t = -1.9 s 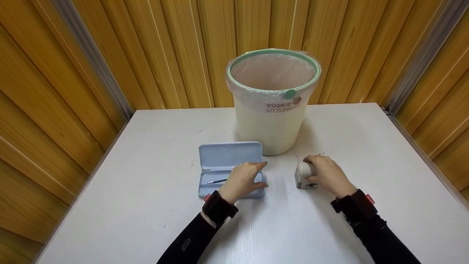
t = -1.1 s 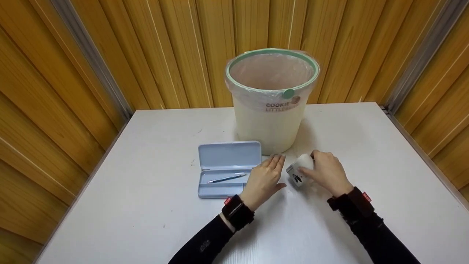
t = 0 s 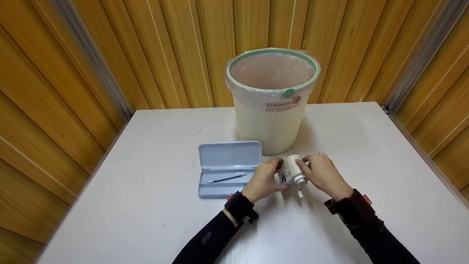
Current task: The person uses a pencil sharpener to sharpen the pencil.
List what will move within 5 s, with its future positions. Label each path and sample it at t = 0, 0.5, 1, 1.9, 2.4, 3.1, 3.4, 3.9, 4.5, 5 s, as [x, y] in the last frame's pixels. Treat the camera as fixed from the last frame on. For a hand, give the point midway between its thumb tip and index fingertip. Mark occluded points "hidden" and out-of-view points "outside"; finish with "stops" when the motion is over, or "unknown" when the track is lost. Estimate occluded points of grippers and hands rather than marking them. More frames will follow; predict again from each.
white hand-crank pencil sharpener: [293, 171] [294, 172] [295, 175] [289, 170] [291, 169] [288, 169] [287, 169] [286, 168] [286, 167] [273, 160]
left hand: [291, 178] [292, 178] [292, 174] [289, 175] [289, 173] [285, 173] [285, 173] [284, 172] [283, 172] [273, 166]
right hand: [303, 166] [301, 169] [299, 176] [294, 174] [294, 172] [297, 175] [296, 176] [297, 175] [295, 174] [311, 171]

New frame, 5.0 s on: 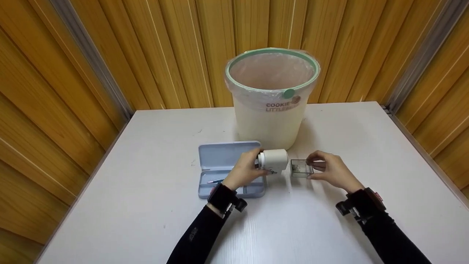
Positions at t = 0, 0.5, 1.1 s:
clear plastic shavings drawer: [302, 169] [311, 153] hidden
right hand: [311, 172] [321, 157] unknown

